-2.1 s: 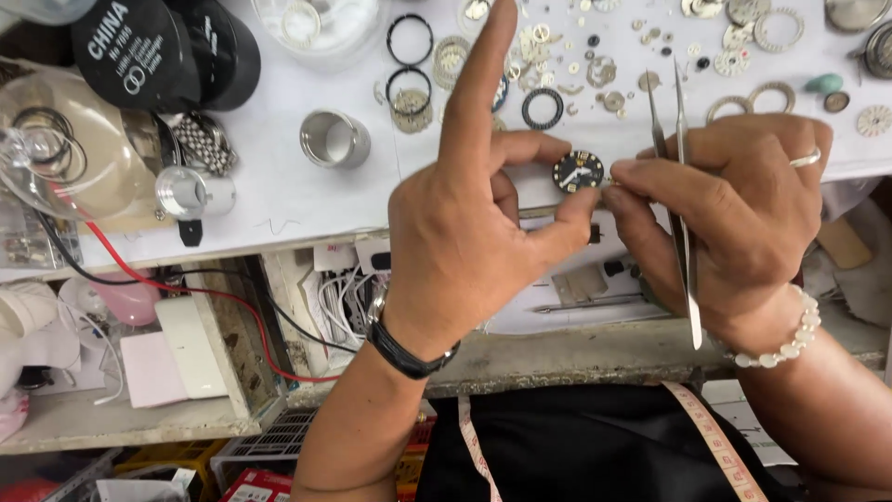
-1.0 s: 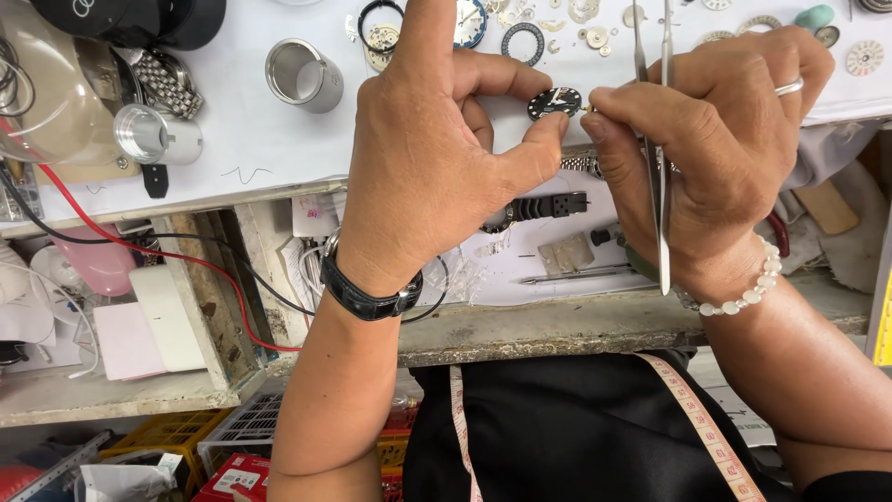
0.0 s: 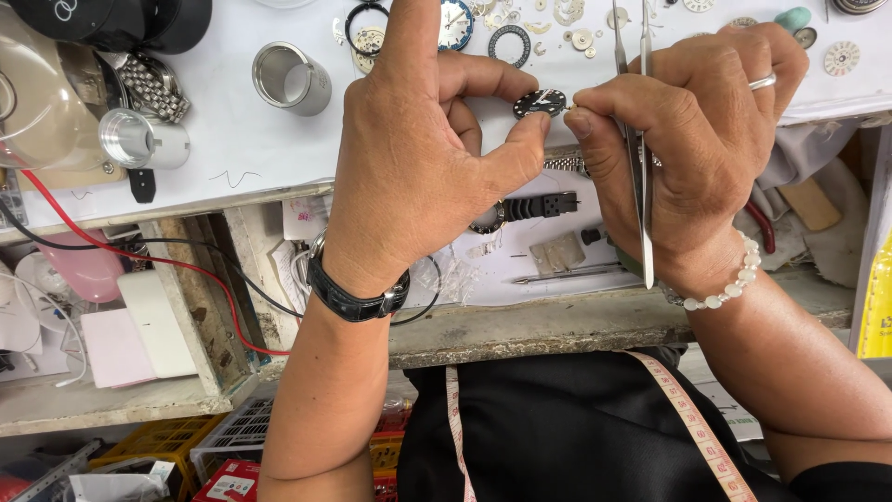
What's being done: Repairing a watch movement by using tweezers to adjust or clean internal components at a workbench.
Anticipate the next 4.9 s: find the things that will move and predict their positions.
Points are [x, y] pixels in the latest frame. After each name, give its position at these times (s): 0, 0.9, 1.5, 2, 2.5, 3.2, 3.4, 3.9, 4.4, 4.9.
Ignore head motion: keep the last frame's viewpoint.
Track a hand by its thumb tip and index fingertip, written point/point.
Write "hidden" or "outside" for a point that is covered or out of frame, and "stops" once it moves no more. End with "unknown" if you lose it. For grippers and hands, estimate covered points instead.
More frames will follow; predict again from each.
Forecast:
right hand: [576, 104]/[592, 100] [579, 104]/[595, 97] [577, 98]/[593, 90] [575, 98]/[593, 87] [578, 110]/[599, 93] [596, 119]/[613, 91] [594, 118]/[610, 91] [592, 118]/[606, 91] [594, 117]/[608, 93] [587, 117]/[604, 105]

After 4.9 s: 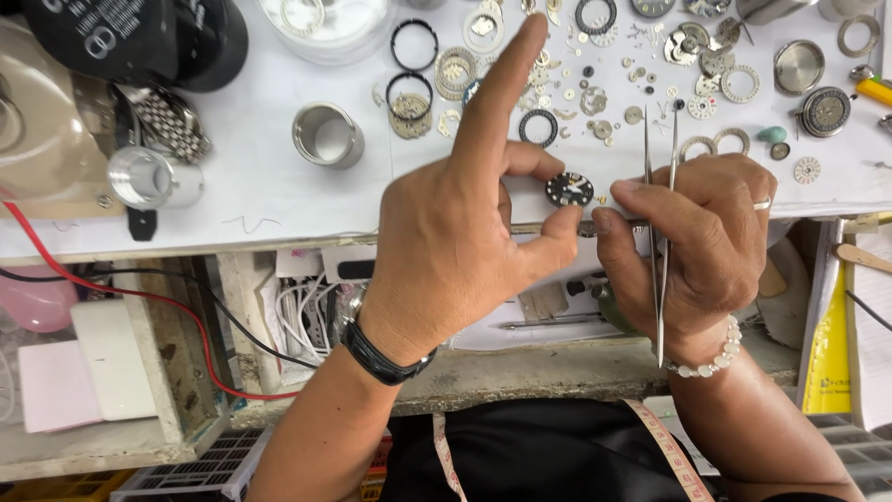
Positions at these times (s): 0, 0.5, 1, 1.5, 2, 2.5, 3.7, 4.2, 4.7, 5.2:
watch movement with black dial: [569, 190] [578, 195] [575, 190] [572, 179] [582, 191] [574, 175] [554, 172] stops
steel tweezers: [661, 234] [656, 239] [656, 237] [661, 239] [689, 252] [685, 293] [632, 273] [632, 276] [693, 262] [645, 219]
left hand: [570, 211]/[526, 49] [579, 200]/[539, 111] [572, 196]/[536, 110] [569, 192]/[549, 88] [576, 207]/[565, 95] [568, 187]/[557, 69] [560, 177]/[549, 84] [556, 179]/[550, 83] [556, 188]/[531, 72] [551, 200]/[506, 36]
right hand: [606, 202]/[624, 194] [604, 200]/[620, 199] [609, 200]/[621, 199] [619, 200]/[628, 200] [658, 209]/[669, 197] [639, 238]/[652, 230] [602, 236]/[603, 234] [601, 239]/[604, 239] [657, 228]/[666, 206] [587, 176]/[603, 169]

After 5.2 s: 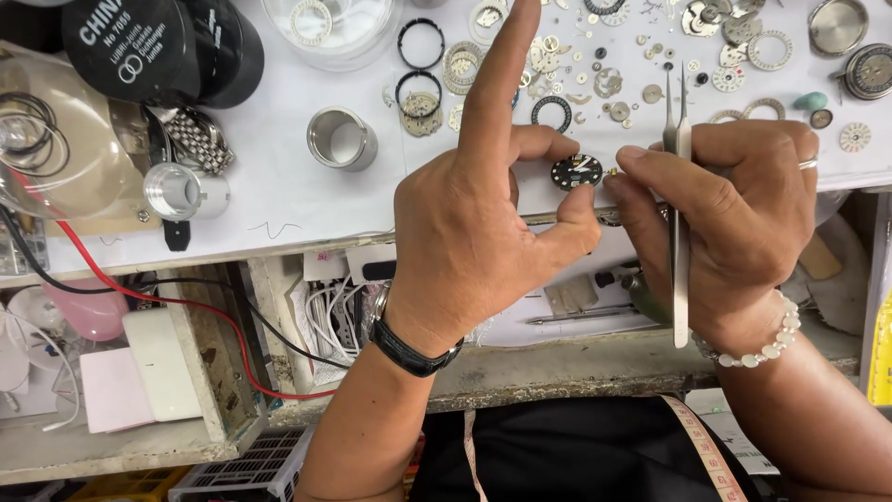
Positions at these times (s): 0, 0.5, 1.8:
watch movement with black dial: [577, 173] [573, 167] [586, 190]
left hand: [576, 196]/[518, 31] [577, 186]/[508, 38] [581, 200]/[524, 81]
right hand: [613, 169]/[630, 159] [614, 162]/[625, 150] [630, 182]/[630, 172]

